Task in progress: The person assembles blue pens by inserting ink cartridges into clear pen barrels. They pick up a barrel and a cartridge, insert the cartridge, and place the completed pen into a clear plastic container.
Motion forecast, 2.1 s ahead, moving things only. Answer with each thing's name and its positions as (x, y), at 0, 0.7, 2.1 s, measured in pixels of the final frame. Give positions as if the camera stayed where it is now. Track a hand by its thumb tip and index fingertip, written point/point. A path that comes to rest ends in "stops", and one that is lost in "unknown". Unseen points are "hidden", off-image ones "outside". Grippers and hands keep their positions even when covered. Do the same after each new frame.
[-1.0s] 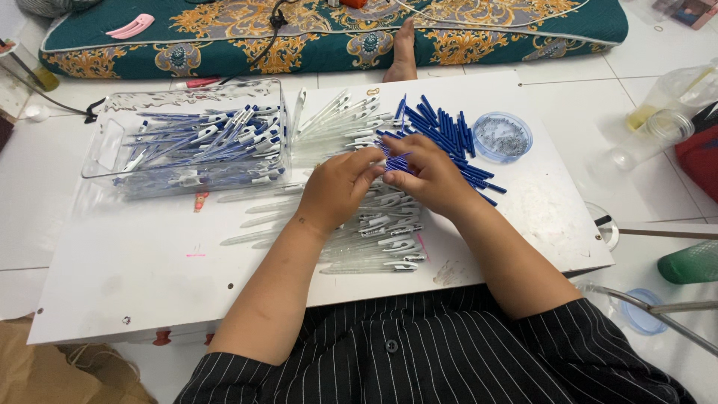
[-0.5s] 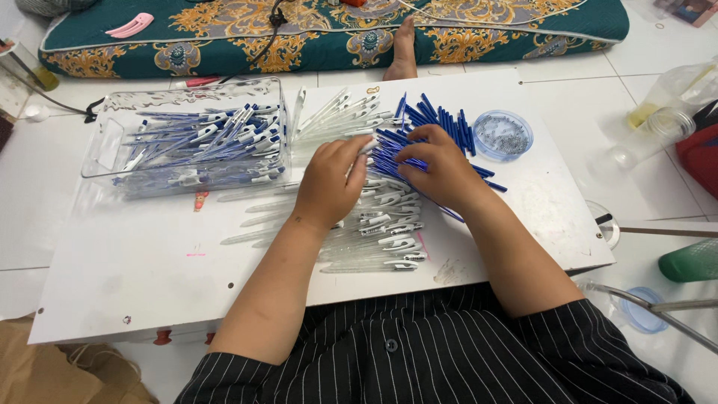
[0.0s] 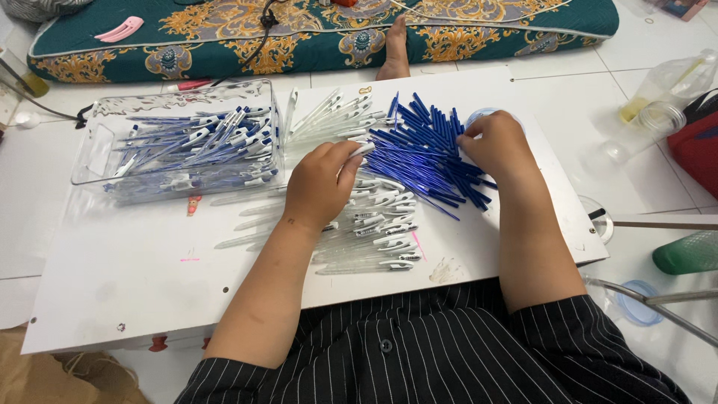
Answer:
clear pen barrel with white clip: (358, 153) (362, 150) (372, 144)
right hand: (465, 138)/(468, 132) (448, 142)/(446, 135) (433, 120)/(431, 114)

